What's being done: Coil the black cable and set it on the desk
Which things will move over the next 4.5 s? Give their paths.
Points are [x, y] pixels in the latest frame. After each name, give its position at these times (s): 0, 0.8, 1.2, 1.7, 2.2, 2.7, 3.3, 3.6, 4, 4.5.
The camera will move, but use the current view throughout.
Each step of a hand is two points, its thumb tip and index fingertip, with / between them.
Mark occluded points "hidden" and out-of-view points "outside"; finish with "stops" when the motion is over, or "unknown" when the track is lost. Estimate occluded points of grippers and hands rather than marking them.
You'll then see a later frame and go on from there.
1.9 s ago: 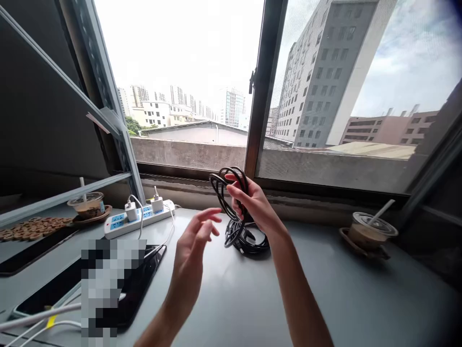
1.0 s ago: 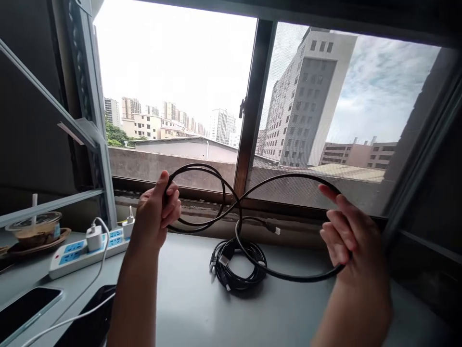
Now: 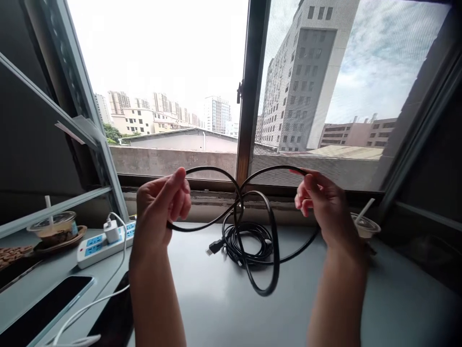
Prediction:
black HDMI cable: [243, 214] [258, 219] [258, 226] [251, 198] [244, 206] [259, 210] [265, 201] [259, 208] [254, 218] [240, 199]
left hand: [187, 169]/[180, 206] [243, 193]/[246, 206] [225, 170]/[229, 182] [212, 163]/[214, 174] [250, 172]/[254, 179] [227, 174]/[212, 169] [183, 168]/[169, 170] [208, 171]/[196, 155] [216, 169]/[210, 157] [194, 169]/[191, 153]
right hand: [304, 176]/[293, 179] [290, 175]/[275, 173] [286, 179]/[278, 173] [304, 177]/[280, 178] [243, 227]/[243, 221] [310, 181]/[306, 172] [358, 188]/[353, 183] [318, 196]/[316, 189] [275, 222]/[267, 210] [270, 192]/[263, 193]

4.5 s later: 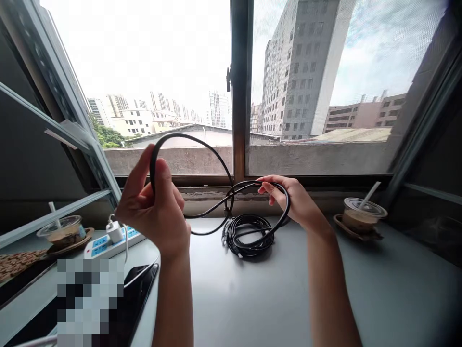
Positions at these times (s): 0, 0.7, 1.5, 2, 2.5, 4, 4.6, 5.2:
black HDMI cable: [227, 193] [238, 201] [244, 206] [237, 193] [233, 194] [259, 200] [285, 189] [285, 190]
left hand: [168, 165]/[162, 148] [165, 173]/[160, 163] [188, 171]/[178, 161] [177, 174]/[157, 174] [185, 170]/[170, 176] [186, 170]/[183, 161] [197, 174]/[208, 170] [220, 187]/[197, 212]
right hand: [261, 184]/[256, 185] [325, 160]/[317, 164] [316, 169]/[323, 196] [338, 174]/[327, 185] unknown

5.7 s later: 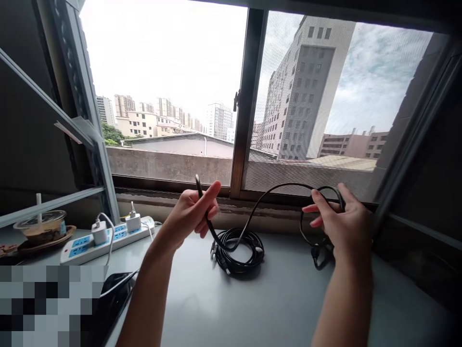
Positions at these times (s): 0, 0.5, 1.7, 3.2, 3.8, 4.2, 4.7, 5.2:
black HDMI cable: [267, 210] [270, 210] [276, 216] [263, 202] [268, 213] [267, 198] [248, 206] [244, 214]
left hand: [223, 186]/[208, 220] [279, 231]/[252, 242] [240, 205]/[244, 187] [247, 204]/[251, 223] [251, 218]/[256, 255] [239, 192]/[249, 209] [224, 179]/[214, 206] [238, 186]/[234, 209]

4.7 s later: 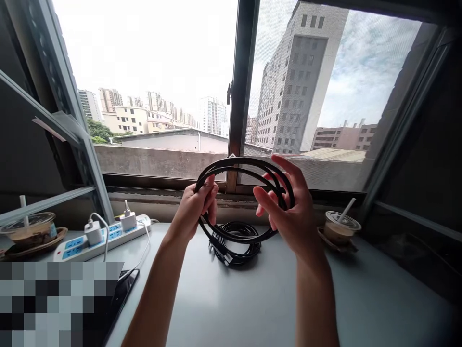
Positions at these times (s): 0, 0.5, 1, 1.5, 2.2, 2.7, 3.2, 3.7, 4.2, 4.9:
black HDMI cable: [244, 200] [240, 207] [240, 210] [246, 206] [236, 220] [239, 223] [245, 221] [241, 238] [238, 239] [236, 238]
left hand: [219, 173]/[210, 201] [233, 180]/[230, 203] [220, 180]/[221, 199] [229, 176]/[235, 177] [232, 182]/[227, 181] [234, 188]/[238, 182] [227, 212]/[226, 218] [225, 230]/[223, 230] [227, 237]/[217, 234] [223, 236]/[216, 232]
right hand: [254, 192]/[270, 159] [266, 180]/[258, 164] [257, 181]/[250, 178] [270, 179]/[261, 172] [253, 186]/[239, 176] [244, 189]/[245, 184] [254, 203]/[254, 196] [251, 226]/[251, 222] [249, 227]/[251, 227] [245, 223]/[245, 221]

